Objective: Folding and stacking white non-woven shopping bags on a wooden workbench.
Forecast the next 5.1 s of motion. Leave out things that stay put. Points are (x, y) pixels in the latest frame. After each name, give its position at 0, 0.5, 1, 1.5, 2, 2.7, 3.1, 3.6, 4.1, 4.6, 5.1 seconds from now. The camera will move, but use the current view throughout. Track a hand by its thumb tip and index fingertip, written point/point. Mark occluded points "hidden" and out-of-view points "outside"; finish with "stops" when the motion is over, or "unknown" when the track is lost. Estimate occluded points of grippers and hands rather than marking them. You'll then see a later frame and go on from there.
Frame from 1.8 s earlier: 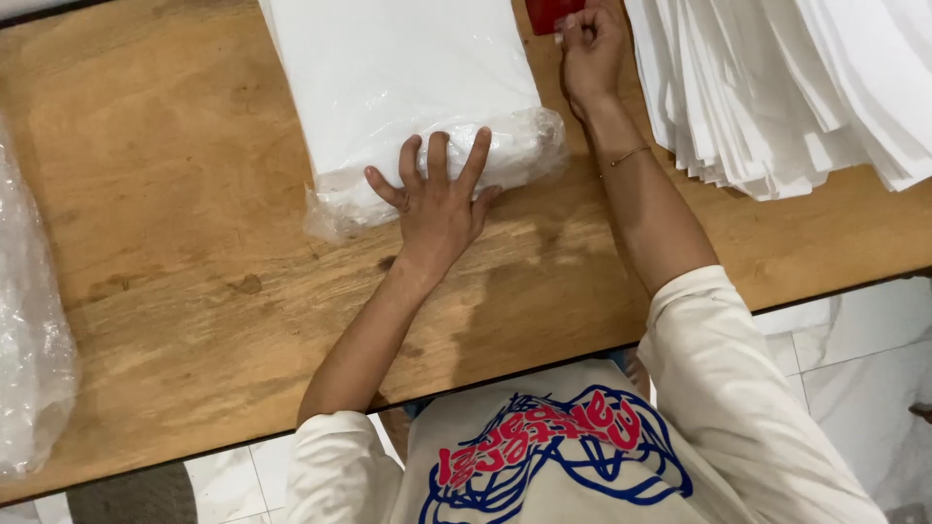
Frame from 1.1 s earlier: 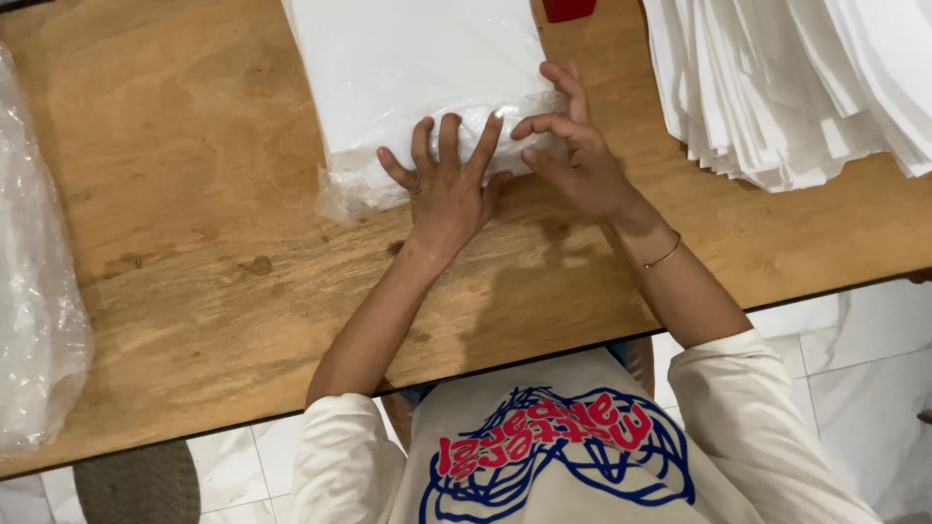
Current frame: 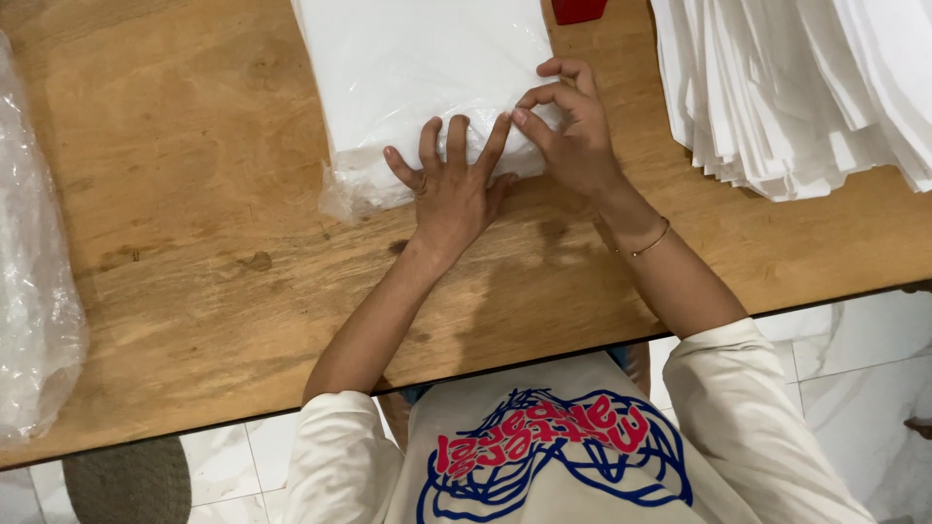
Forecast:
right hand: (515, 113)/(519, 110) (547, 120)/(554, 112) (556, 165)/(549, 136) (533, 178)/(523, 177) (529, 162)/(528, 170) (514, 170)/(513, 174) (542, 171)/(535, 151) (530, 179)/(527, 158) (531, 182)/(531, 164) (538, 190)/(527, 186) (535, 180)/(524, 133)

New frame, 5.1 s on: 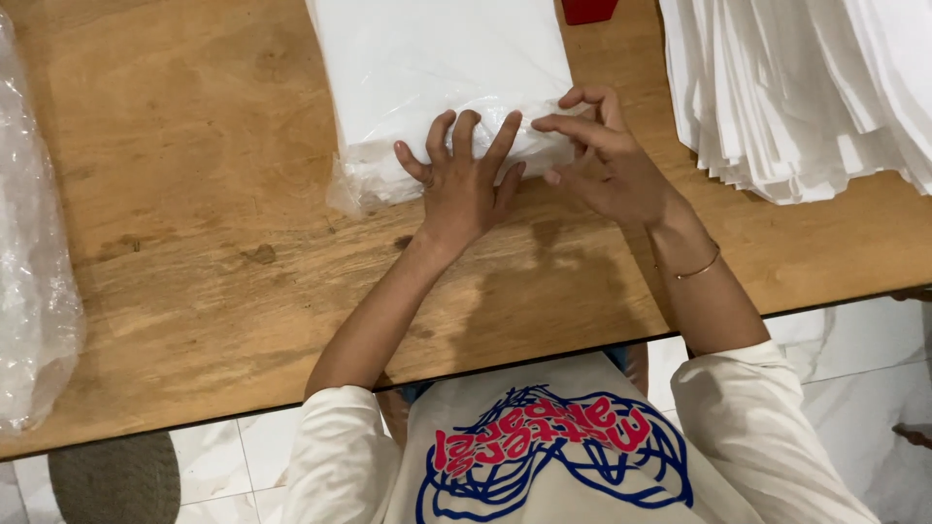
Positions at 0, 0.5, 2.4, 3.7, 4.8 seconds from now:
right hand: (547, 174)/(537, 127) (549, 154)/(533, 115) (562, 45)/(572, 63) (518, 68)/(528, 64) outside

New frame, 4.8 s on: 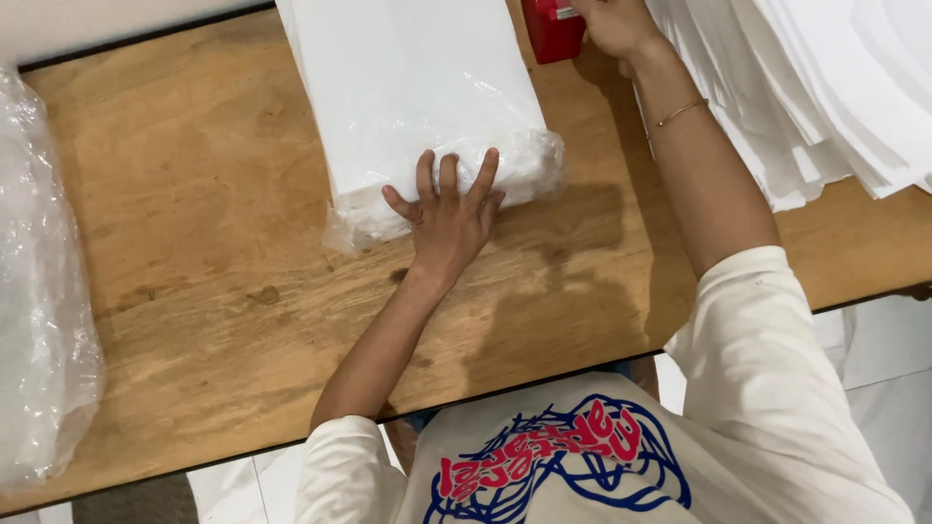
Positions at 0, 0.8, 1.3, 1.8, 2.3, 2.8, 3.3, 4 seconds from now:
strip of clear tape: hidden hidden (570, 27) (570, 37) (574, 70) (493, 135) (484, 130) hidden
left hand: (496, 187)/(493, 151) (495, 185)/(492, 148) (497, 185)/(491, 148) (495, 185)/(491, 148) (497, 190)/(492, 154) (456, 208)/(448, 166) (360, 196)/(351, 200) (357, 193)/(351, 196)
right hand: outside (581, 12)/(581, 29) (583, 39)/(577, 46) (571, 47)/(561, 53) (574, 79)/(573, 86) (496, 182)/(499, 136) (488, 182)/(480, 136) (424, 197)/(428, 199)

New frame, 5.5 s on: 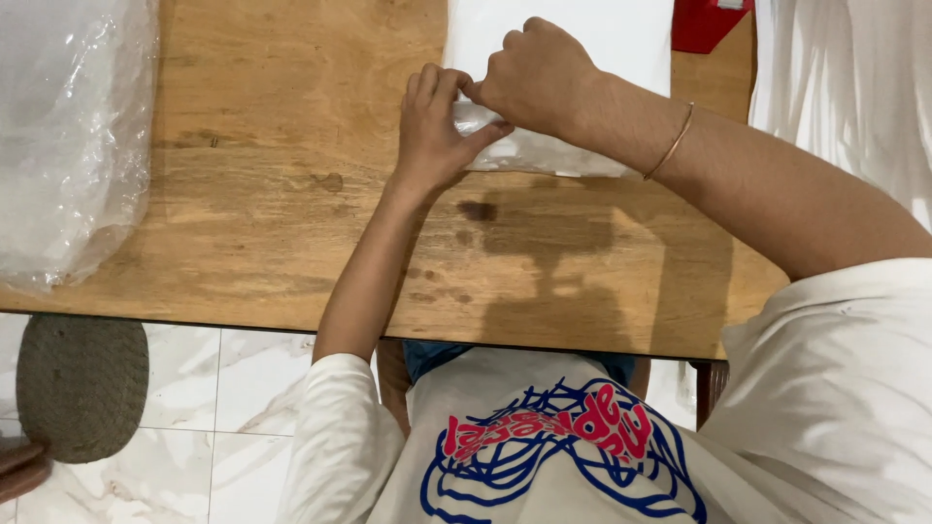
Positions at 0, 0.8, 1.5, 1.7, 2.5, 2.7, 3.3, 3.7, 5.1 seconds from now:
plastic-wrapped stack of white bags: (565, 36) (565, 36) (565, 36) (565, 36) (571, 19) (571, 15) (571, 14) (563, 15) (563, 20)
left hand: (510, 125)/(472, 97) (510, 123)/(469, 96) (531, 136)/(534, 93) (536, 139)/(534, 93) outside outside outside outside outside
right hand: (512, 100)/(470, 82) (517, 84)/(504, 71) (518, 71)/(540, 48) (573, 99)/(587, 51) outside outside outside outside outside

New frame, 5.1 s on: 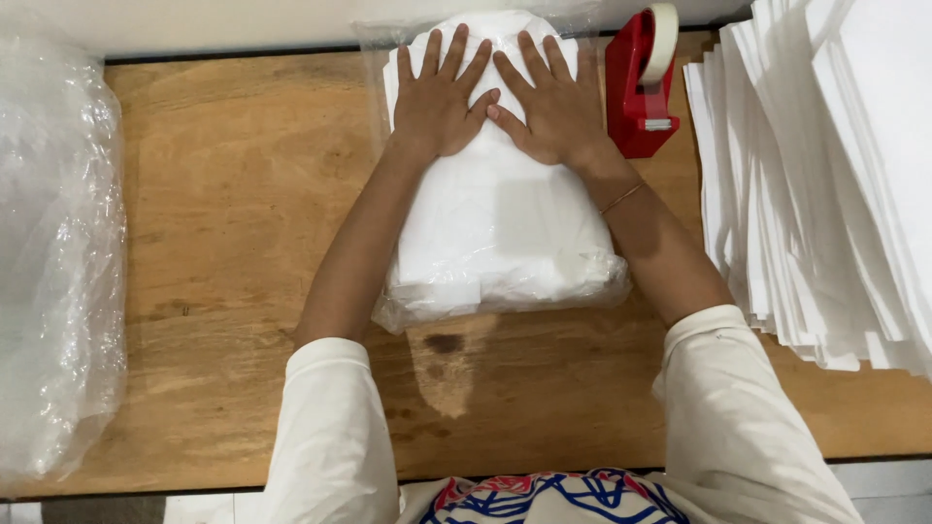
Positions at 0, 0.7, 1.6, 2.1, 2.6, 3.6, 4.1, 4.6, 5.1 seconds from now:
plastic-wrapped stack of white bags: (498, 172) (499, 194) (495, 229) (824, 322) stops
pile of clear plastic bags: (52, 255) (52, 255) (52, 255) (52, 255) (52, 255) (266, 4) (405, 105) (420, 164) (449, 193)
left hand: (497, 92)/(488, 42) (420, 165)/(411, 121) (421, 258)/(387, 208) (419, 248)/(380, 183) (105, 223)/(25, 203) (247, 209)/(168, 208) (387, 296)/(297, 276) (400, 326)/(310, 316) (527, 443)/(497, 382)
right hand: (488, 110)/(499, 53) (582, 175)/(579, 133) (593, 257)/(602, 204) (773, 232)/(827, 191) (452, 31)/outside (371, 59)/(419, 28) (519, 147)/(582, 113) (548, 184)/(640, 155) (916, 346)/outside

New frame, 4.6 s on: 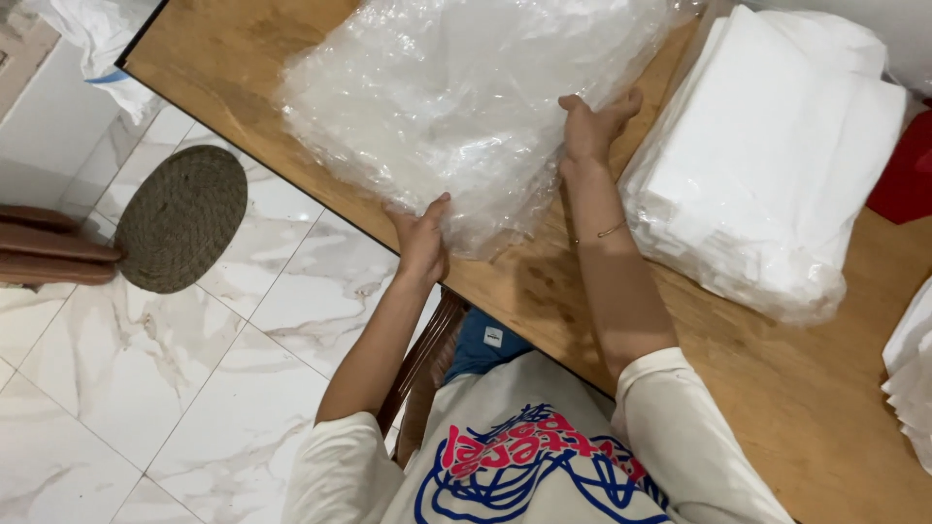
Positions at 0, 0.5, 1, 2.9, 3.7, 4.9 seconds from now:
plastic-wrapped stack of white bags: (765, 157) (765, 157) (747, 156) outside outside hidden
pile of clear plastic bags: (473, 80) (495, 60) stops
left hand: (448, 196)/(380, 206) (534, 226)/(515, 173) (689, 136)/(642, 127) outside (587, 125)/(605, 52) (710, 144)/(704, 116)
right hand: (565, 106)/(636, 91) (830, 170)/(879, 139) (790, 234)/(809, 209) outside (633, 91)/(645, 52) (731, 197)/(754, 189)

